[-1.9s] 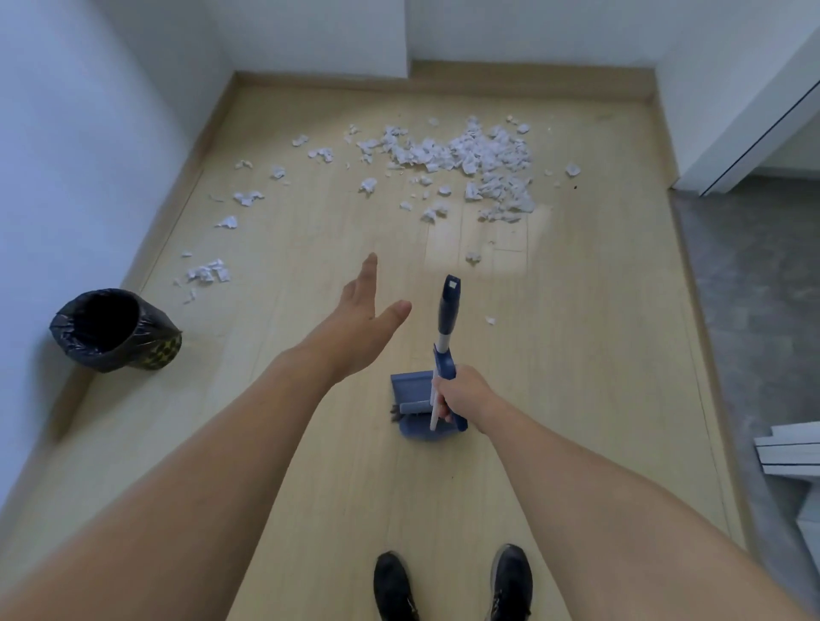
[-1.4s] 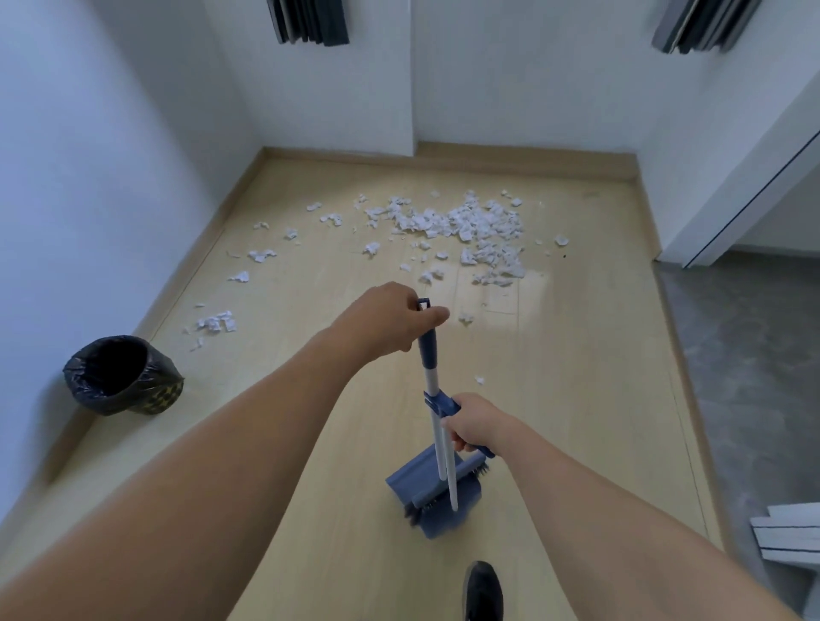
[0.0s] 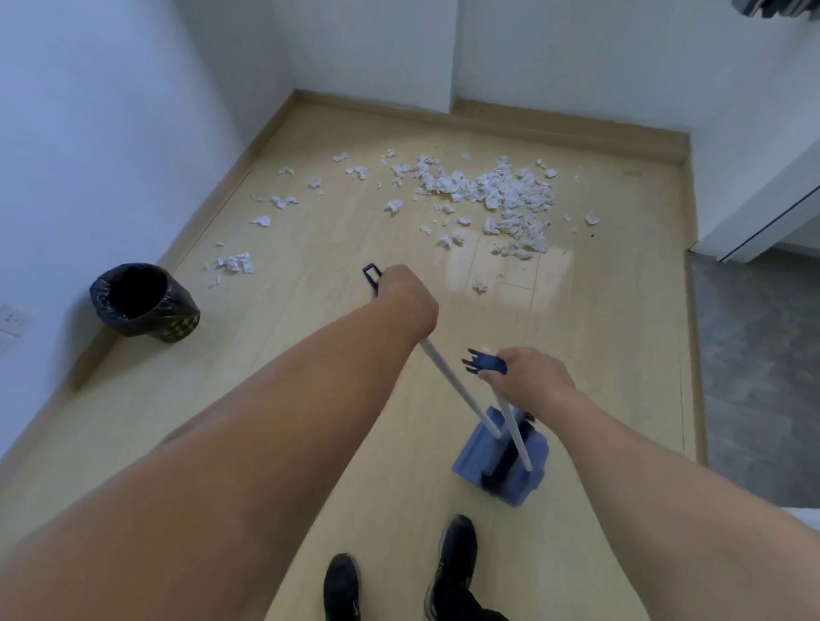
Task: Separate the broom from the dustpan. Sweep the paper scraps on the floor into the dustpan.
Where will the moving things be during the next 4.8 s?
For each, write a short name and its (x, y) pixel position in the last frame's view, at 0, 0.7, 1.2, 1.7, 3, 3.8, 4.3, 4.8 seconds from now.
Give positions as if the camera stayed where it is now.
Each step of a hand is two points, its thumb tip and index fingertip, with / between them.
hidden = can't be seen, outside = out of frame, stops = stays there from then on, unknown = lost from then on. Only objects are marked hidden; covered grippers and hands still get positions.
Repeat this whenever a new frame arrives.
blue broom with white shaft: (448, 374) (470, 354) (481, 281) (506, 249) (517, 191) (528, 142) (555, 134) (621, 119)
blue long-handled dustpan: (504, 457) (488, 402) (535, 337) (562, 293) (577, 225) (556, 179) (607, 168) (640, 156)
left hand: (401, 319)/(399, 323) (420, 332)/(413, 334) (454, 282)/(445, 286) (487, 249)/(475, 254) (512, 213)/(514, 215) (510, 152)/(510, 153) (552, 152)/(553, 154) (604, 126)/(602, 125)
right hand: (487, 365)/(503, 377) (551, 345)/(555, 352) (583, 308)/(582, 309) (603, 290)/(597, 291) (609, 227)/(608, 229) (588, 186)/(592, 183) (638, 175)/(640, 175) (665, 162)/(666, 168)

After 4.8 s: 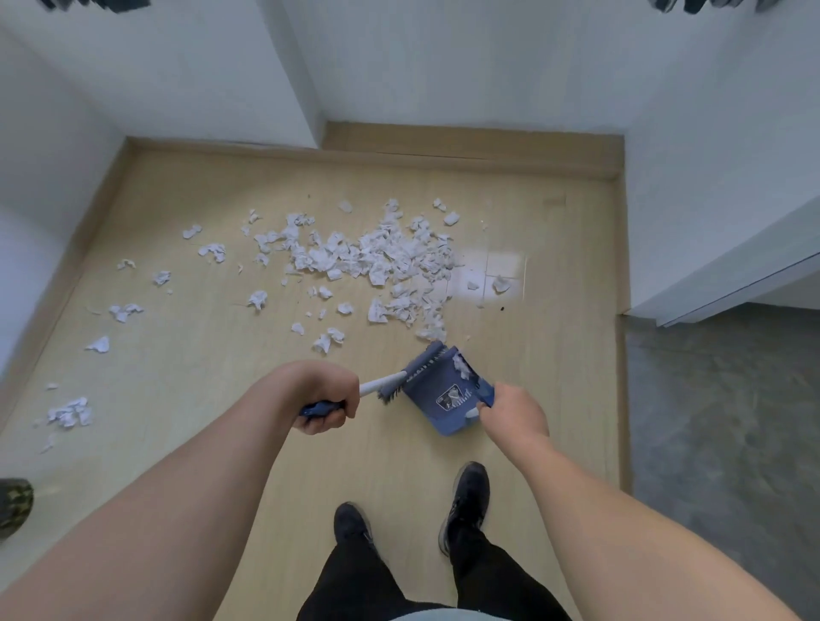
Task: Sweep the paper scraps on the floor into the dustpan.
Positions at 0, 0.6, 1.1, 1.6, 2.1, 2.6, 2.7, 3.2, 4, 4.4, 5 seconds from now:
blue broom with white shaft: (382, 382) (440, 240) (509, 187) (548, 216) (552, 216) (576, 231) (579, 221) (576, 206) (556, 205) (573, 230) (550, 136)
blue long-handled dustpan: (448, 391) (521, 311) (560, 257) (582, 235) (606, 243) (598, 256) (599, 256) (603, 256) (619, 256) (606, 251) (599, 178)
left hand: (344, 411)/(341, 410) (421, 273)/(421, 274) (488, 215)/(485, 220) (526, 251)/(529, 251) (538, 270)/(539, 268) (554, 272)/(551, 272) (559, 263)/(555, 263) (554, 234)/(539, 241) (530, 224)/(517, 226) (543, 259)/(539, 262) (532, 173)/(529, 175)
right hand: (486, 402)/(491, 405) (568, 329)/(572, 333) (610, 274)/(619, 275) (627, 245)/(633, 250) (660, 252)/(667, 256) (647, 261)/(654, 264) (649, 263)/(656, 266) (657, 263)/(663, 266) (667, 263)/(667, 268) (655, 260)/(663, 265) (640, 176)/(646, 176)

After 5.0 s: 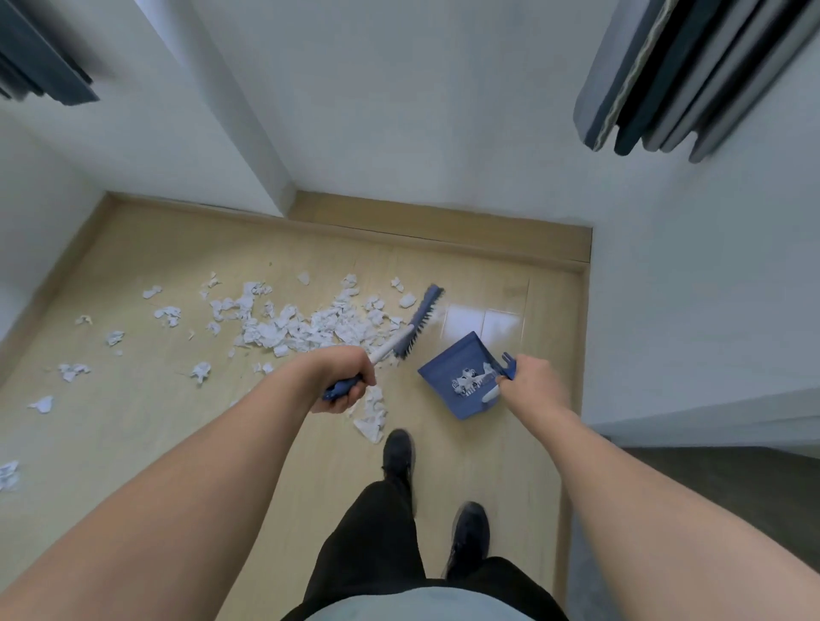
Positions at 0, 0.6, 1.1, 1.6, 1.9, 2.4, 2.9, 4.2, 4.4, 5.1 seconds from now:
blue broom with white shaft: (395, 341) (345, 197) (375, 207) (406, 235) (418, 239) (371, 306) (219, 396) (222, 474) (237, 488) (273, 469)
blue long-handled dustpan: (464, 375) (423, 252) (427, 253) (442, 264) (448, 276) (443, 348) (338, 408) (344, 470) (360, 496) (372, 500)
white paper scraps: (352, 328) (352, 328) (352, 328) (352, 328) (352, 328) (352, 328) (352, 328) (266, 441) (285, 450) (350, 497)
left hand: (367, 385)/(365, 386) (333, 228)/(334, 231) (350, 238)/(352, 244) (369, 259)/(371, 263) (374, 260)/(373, 263) (354, 360)/(355, 362) (228, 451)/(228, 449) (221, 528)/(220, 525) (240, 546)/(242, 545) (249, 528)/(248, 527)
right hand: (508, 379)/(512, 382) (457, 266)/(461, 270) (473, 266)/(475, 267) (478, 273)/(483, 278) (481, 289)/(488, 293) (486, 353)/(483, 354) (375, 389)/(372, 392) (395, 498)/(404, 507) (401, 523)/(410, 528) (410, 519)/(417, 523)

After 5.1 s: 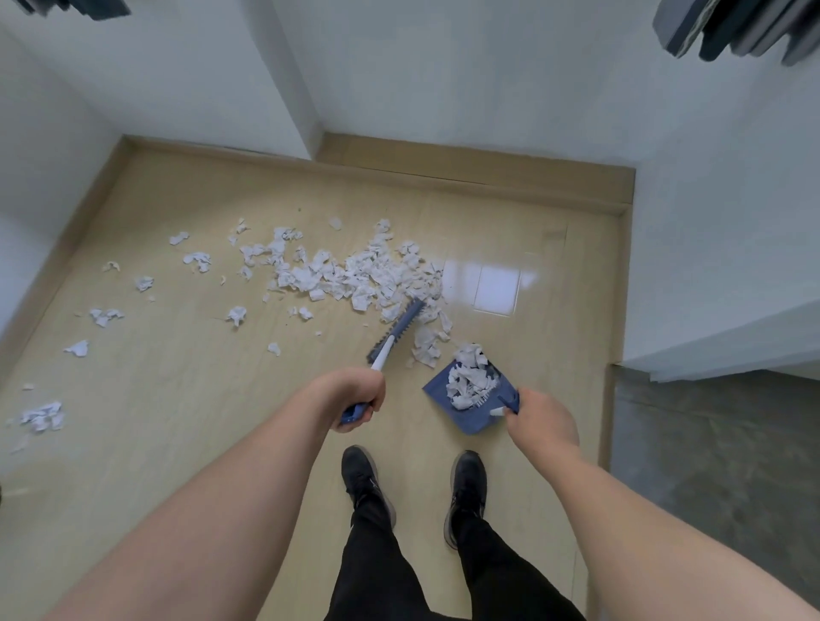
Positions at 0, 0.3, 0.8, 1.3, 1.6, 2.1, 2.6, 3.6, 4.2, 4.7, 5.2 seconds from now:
blue broom with white shaft: (384, 352) (419, 376) (415, 339) (435, 367) (441, 345) (420, 376) (417, 383) (159, 319) (170, 288) (263, 280) (362, 282)
blue long-handled dustpan: (470, 392) (474, 386) (479, 378) (488, 380) (488, 376) (484, 386) (467, 386) (278, 325) (257, 304) (358, 296) (456, 290)
white paper scraps: (464, 376) (468, 378) (468, 372) (474, 381) (472, 375) (470, 384) (461, 389) (345, 342) (340, 334) (406, 329) (466, 323)
left hand: (365, 406)/(367, 403) (385, 414)/(386, 413) (379, 385)/(381, 384) (391, 401)/(390, 403) (416, 388)/(407, 388) (366, 417)/(362, 414) (408, 446)/(409, 441) (184, 357)/(181, 354) (169, 326)/(162, 320) (287, 320)/(285, 313) (349, 315)/(347, 312)
right hand: (512, 406)/(517, 411) (519, 390)/(525, 394) (525, 389)/(529, 391) (532, 386)/(535, 388) (535, 389)/(539, 390) (540, 399)/(543, 400) (522, 397)/(528, 401) (333, 325)/(332, 328) (318, 301)/(318, 303) (420, 298)/(426, 300) (505, 301)/(510, 303)

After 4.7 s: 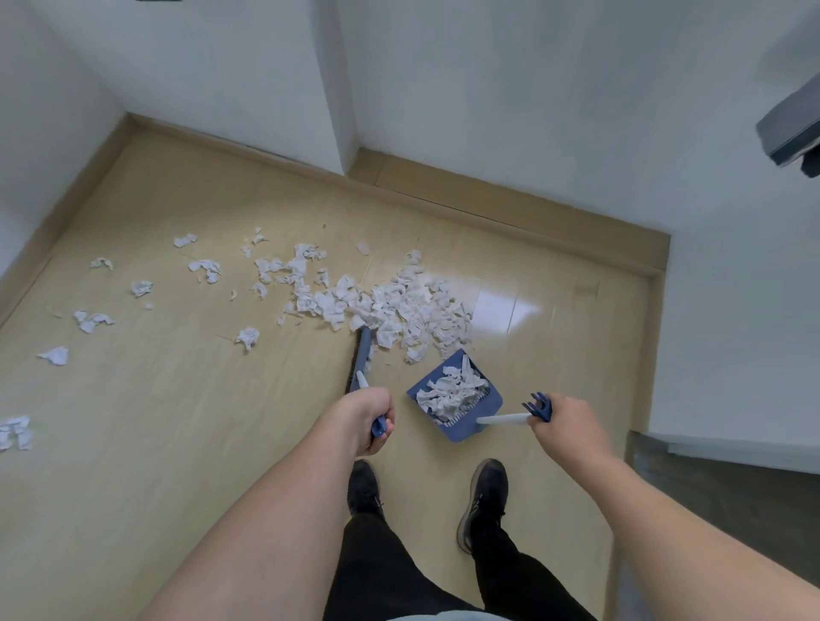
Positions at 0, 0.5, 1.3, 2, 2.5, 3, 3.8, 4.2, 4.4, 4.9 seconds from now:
blue broom with white shaft: (361, 378) (486, 401) (528, 389) (565, 395) (585, 398) (585, 380) (541, 272) (498, 201) (528, 216) (596, 265)
blue long-handled dustpan: (456, 396) (561, 399) (586, 421) (602, 413) (614, 408) (621, 400) (598, 345) (575, 280) (580, 271) (614, 296)
white paper scraps: (452, 391) (557, 394) (581, 413) (633, 407) (610, 402) (618, 397) (593, 342) (572, 276) (576, 267) (608, 290)
left hand: (385, 427)/(389, 424) (471, 441)/(473, 440) (504, 423)/(504, 423) (527, 419)/(518, 419) (546, 427)/(542, 427) (551, 419)/(548, 417) (514, 316)/(511, 316) (487, 237)/(483, 241) (509, 248)/(504, 252) (565, 297)/(563, 296)
right hand: (534, 414)/(540, 416) (619, 421)/(623, 424) (653, 442)/(649, 441) (655, 437)/(652, 435) (668, 421)/(658, 412) (676, 428)/(665, 424) (651, 359)/(644, 359) (633, 300)/(633, 302) (634, 290)/(634, 294) (660, 312)/(657, 316)

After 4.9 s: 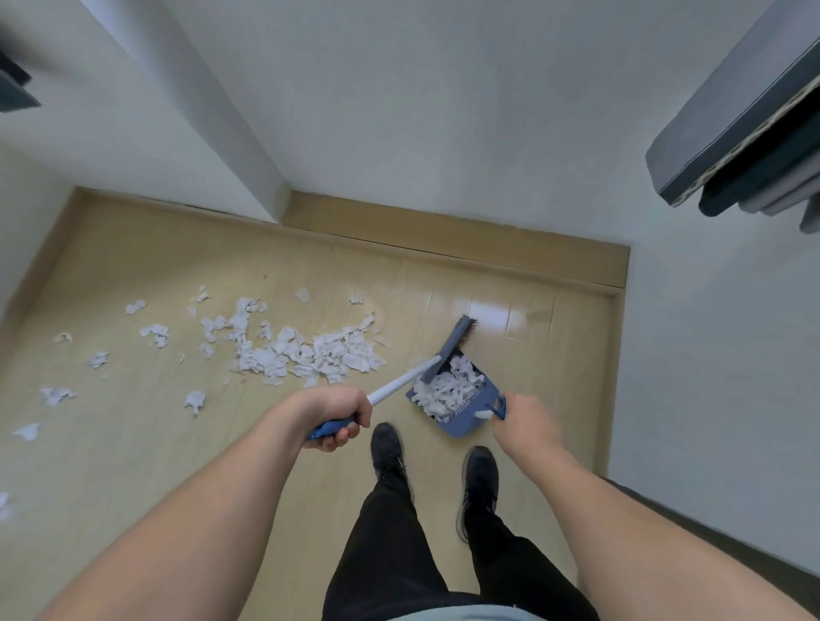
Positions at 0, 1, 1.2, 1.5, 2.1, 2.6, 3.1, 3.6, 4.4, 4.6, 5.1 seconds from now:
blue broom with white shaft: (405, 378) (441, 386) (438, 388) (459, 415) (371, 426) (213, 445) (85, 491) outside outside outside outside
blue long-handled dustpan: (455, 394) (489, 397) (487, 396) (483, 400) (413, 413) (279, 428) (178, 457) outside outside outside outside
white paper scraps: (448, 388) (483, 392) (480, 389) (492, 400) (414, 412) (280, 427) (176, 452) outside outside outside outside
left hand: (361, 424)/(358, 424) (403, 437)/(402, 438) (407, 440)/(407, 438) (426, 461)/(427, 460) (341, 476)/(342, 472) (171, 494)/(180, 489) (60, 537)/(47, 539) outside outside outside outside
right hand: (502, 413)/(502, 417) (528, 419)/(528, 419) (524, 416)/(523, 412) (520, 416)/(525, 416) (462, 417)/(465, 427) (329, 429)/(331, 437) (224, 441)/(221, 450) (40, 503)/(41, 510) outside outside outside

